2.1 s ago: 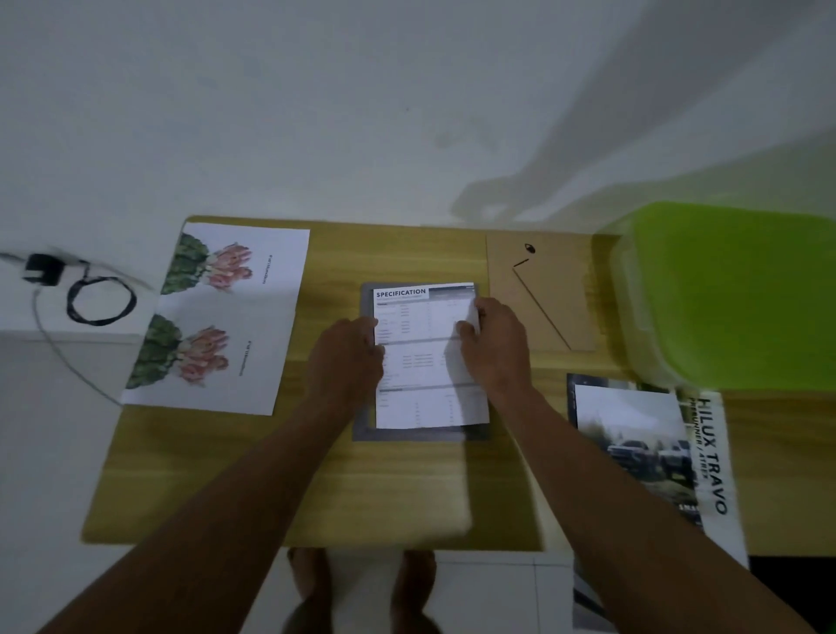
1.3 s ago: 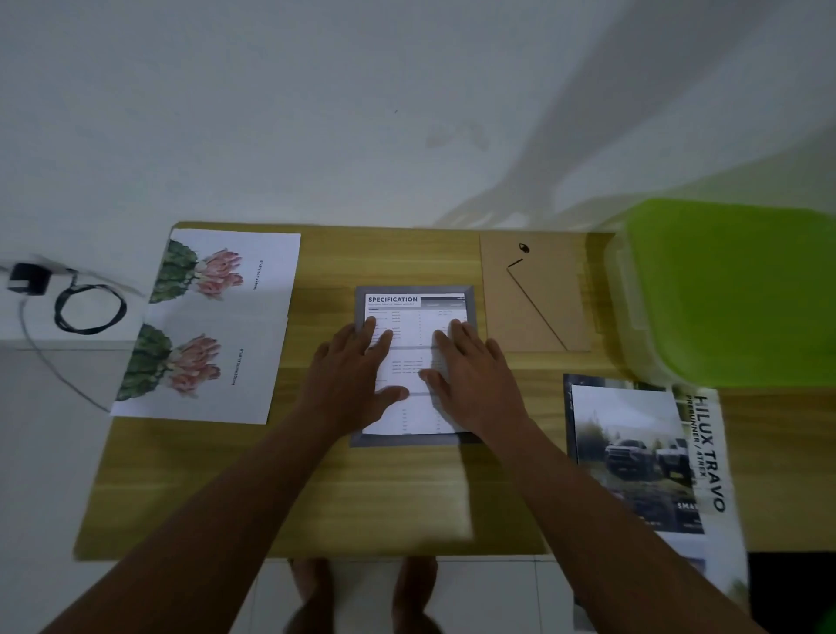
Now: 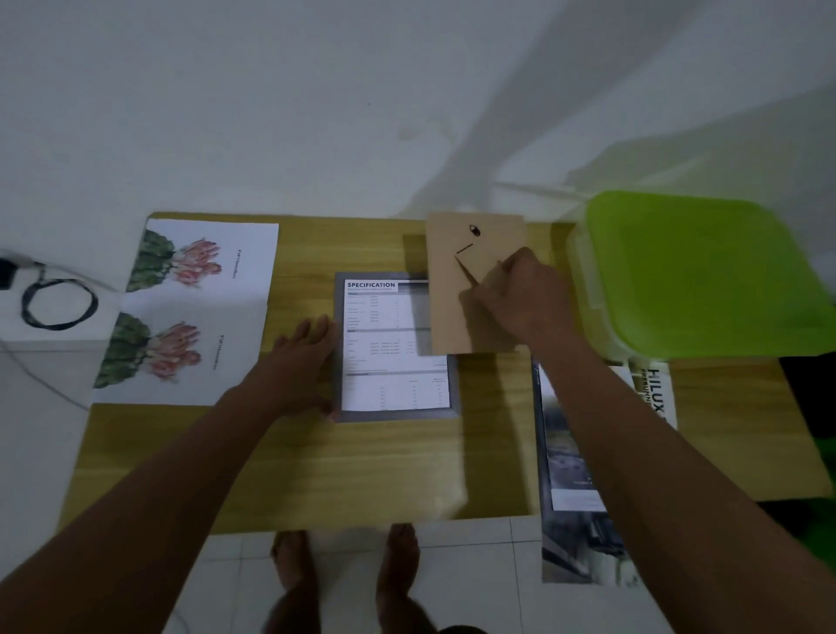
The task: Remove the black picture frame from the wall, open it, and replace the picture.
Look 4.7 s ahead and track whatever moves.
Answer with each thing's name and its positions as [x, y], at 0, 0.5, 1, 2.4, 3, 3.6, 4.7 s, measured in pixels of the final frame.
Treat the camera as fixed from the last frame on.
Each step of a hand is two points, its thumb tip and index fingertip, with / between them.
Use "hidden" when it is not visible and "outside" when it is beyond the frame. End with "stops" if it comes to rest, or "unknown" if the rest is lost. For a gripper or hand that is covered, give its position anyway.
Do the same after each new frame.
small brown backing board with stand: [478, 282] [400, 356] [386, 351] [382, 341] [390, 343] stops
right hand: [473, 284]/[508, 269] [396, 357]/[425, 340] [384, 349]/[413, 334] [373, 342]/[407, 325] [376, 362]/[380, 323] [397, 319]/[396, 273] [393, 323]/[396, 293]

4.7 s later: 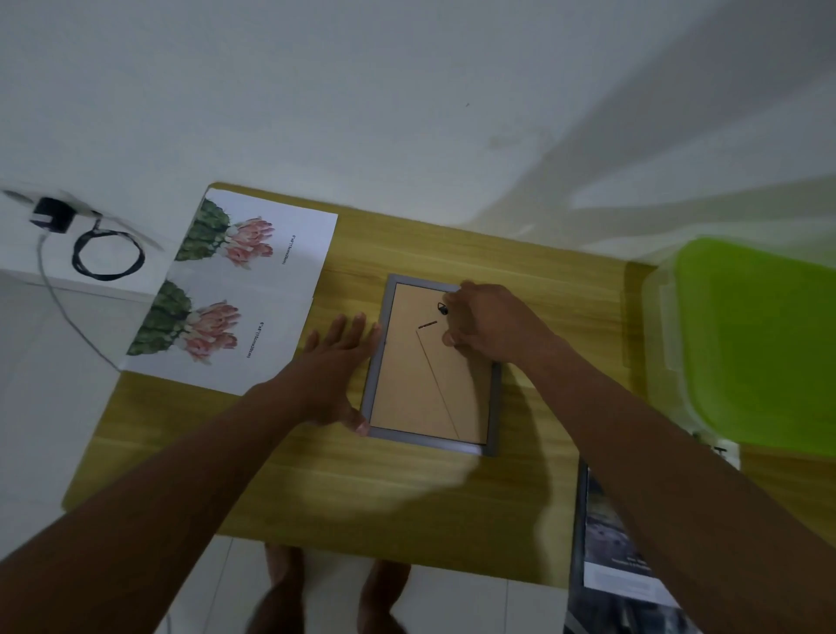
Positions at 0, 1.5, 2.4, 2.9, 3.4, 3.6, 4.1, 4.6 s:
black picture frame: [434, 362] [434, 362] [434, 362] [434, 362] [434, 362] [434, 362] [439, 358] [450, 347]
small brown backing board with stand: [434, 362] [434, 362] [434, 362] [434, 362] [434, 362] [434, 362] [439, 358] [450, 347]
left hand: [369, 427]/[377, 319] [371, 427]/[374, 317] [366, 430]/[376, 319] [366, 427]/[377, 318] [368, 427]/[375, 317] [367, 426]/[373, 318] [379, 389]/[383, 344] [396, 403]/[382, 313]
right hand: [444, 340]/[451, 308] [393, 335]/[438, 311] [494, 359]/[472, 332] [490, 359]/[471, 332] [494, 354]/[478, 343] [520, 373]/[511, 348] [494, 411]/[494, 399] [505, 387]/[522, 344]

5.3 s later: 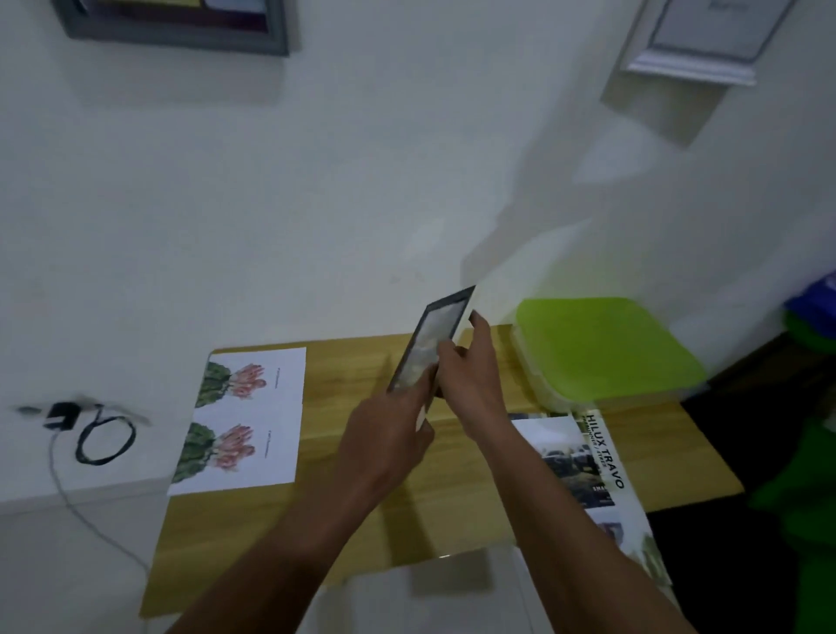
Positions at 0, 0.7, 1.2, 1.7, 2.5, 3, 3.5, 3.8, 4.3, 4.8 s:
black picture frame: [431, 346] [435, 299] [535, 23] outside outside stops
truck picture with specification table on its back: [430, 344] [434, 297] [536, 23] outside outside stops
left hand: [428, 420]/[444, 356] [371, 293]/[355, 209] [453, 30]/outside outside outside outside outside outside outside outside
right hand: [440, 340]/[460, 307] [523, 272]/[538, 199] [613, 32]/outside outside outside outside outside outside outside outside

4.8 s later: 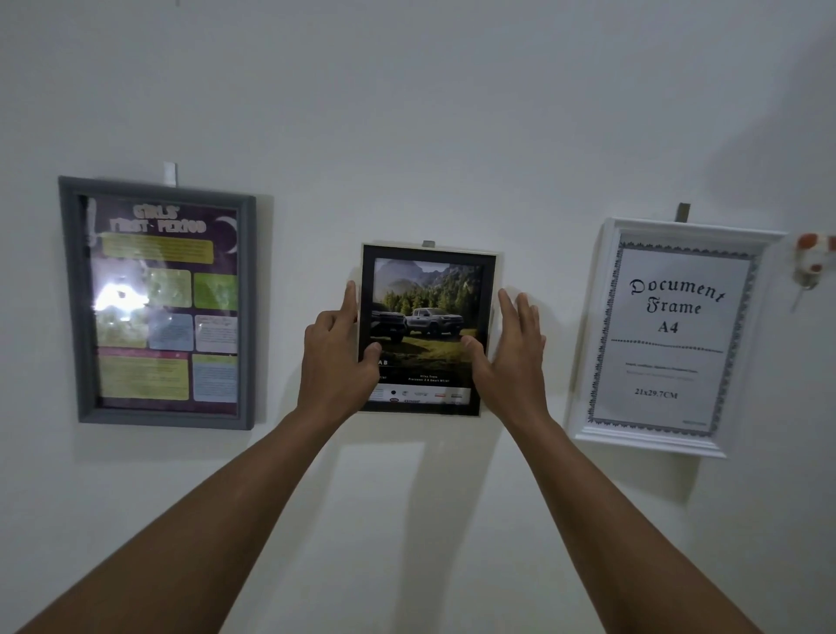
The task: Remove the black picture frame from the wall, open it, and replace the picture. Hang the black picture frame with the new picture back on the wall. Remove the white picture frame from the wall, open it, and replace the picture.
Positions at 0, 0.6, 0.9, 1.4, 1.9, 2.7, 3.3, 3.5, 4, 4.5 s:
white picture frame: [669, 336] [669, 336] [669, 336] [676, 335] [705, 320] [479, 630] outside outside outside outside
"Document Frame A4" paper insert: [667, 337] [667, 337] [667, 337] [675, 336] [703, 320] [479, 628] outside outside hidden hidden
left hand: [379, 343]/[343, 279] [464, 342]/[467, 304] [589, 361]/[579, 318] [609, 371]/[592, 312] [629, 345]/[620, 286] outside/[347, 546] outside outside outside outside
right hand: [471, 333]/[506, 291] [552, 348]/[579, 307] [699, 364]/[736, 329] [740, 377]/[767, 329] [767, 366]/[799, 302] outside/[627, 602] outside outside outside outside

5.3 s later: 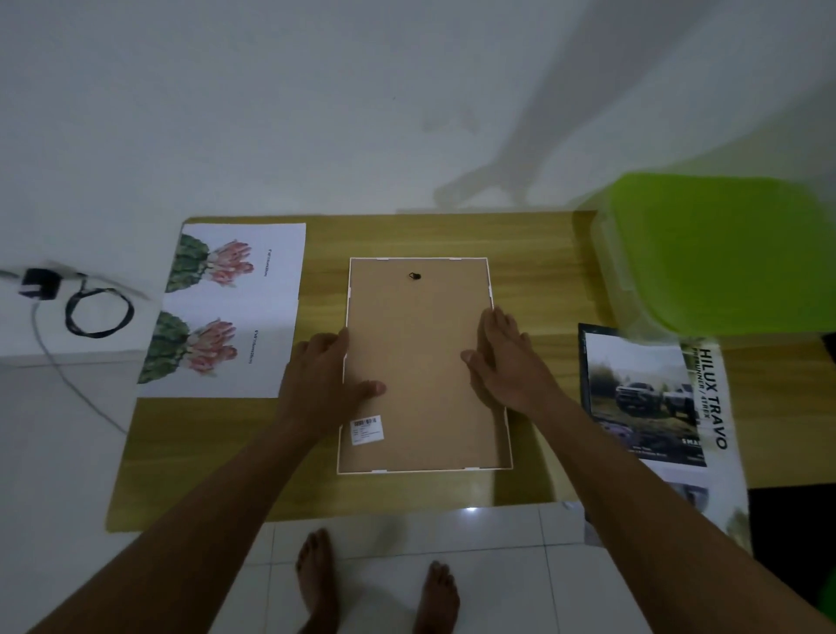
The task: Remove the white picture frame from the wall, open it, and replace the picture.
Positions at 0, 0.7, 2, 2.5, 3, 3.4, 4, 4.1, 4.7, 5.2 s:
large brown backing board with barcode sticker: [422, 362] [420, 361] [419, 354] [422, 356] [416, 354] [414, 350] [409, 348] [408, 349] [416, 341] [408, 334]
left hand: [386, 381]/[349, 329] [379, 444]/[341, 342] [342, 346]/[344, 302] [373, 339]/[347, 299] [378, 339]/[350, 297] [380, 335]/[350, 289] [374, 336]/[348, 296] [375, 335]/[351, 295] [377, 328]/[362, 279] [365, 316]/[335, 270]
right hand: [465, 350]/[489, 308] [425, 283]/[415, 281] [425, 272]/[416, 275] [434, 281]/[421, 267] [436, 282]/[422, 266] [441, 275]/[425, 265] [441, 279]/[446, 237] [444, 283]/[472, 241] [454, 290]/[487, 241] [460, 314]/[472, 261]

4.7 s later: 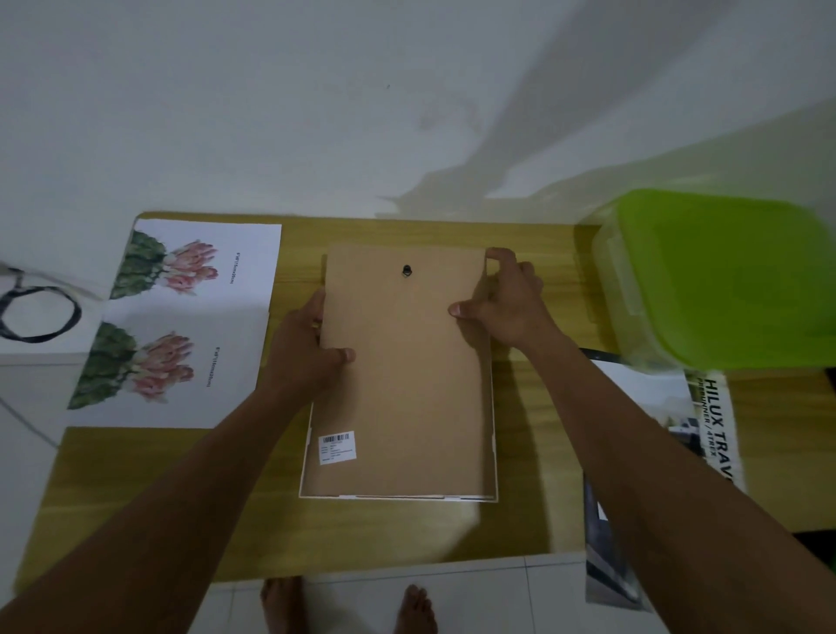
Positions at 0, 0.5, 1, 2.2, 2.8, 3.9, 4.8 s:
large brown backing board with barcode sticker: [404, 367] [395, 359] [393, 350] [391, 342] [387, 337] [692, 302] [715, 285]
left hand: [358, 348]/[342, 290] [344, 333]/[311, 278] [339, 322]/[304, 270] [322, 331]/[308, 283] [312, 313]/[290, 266] [683, 285]/[657, 257] [546, 290]/[511, 262]
right hand: [448, 306]/[485, 252] [454, 334]/[469, 275] [451, 332]/[480, 282] [443, 328]/[477, 286] [448, 335]/[474, 289] [788, 299]/[793, 277] [695, 275]/[694, 243]

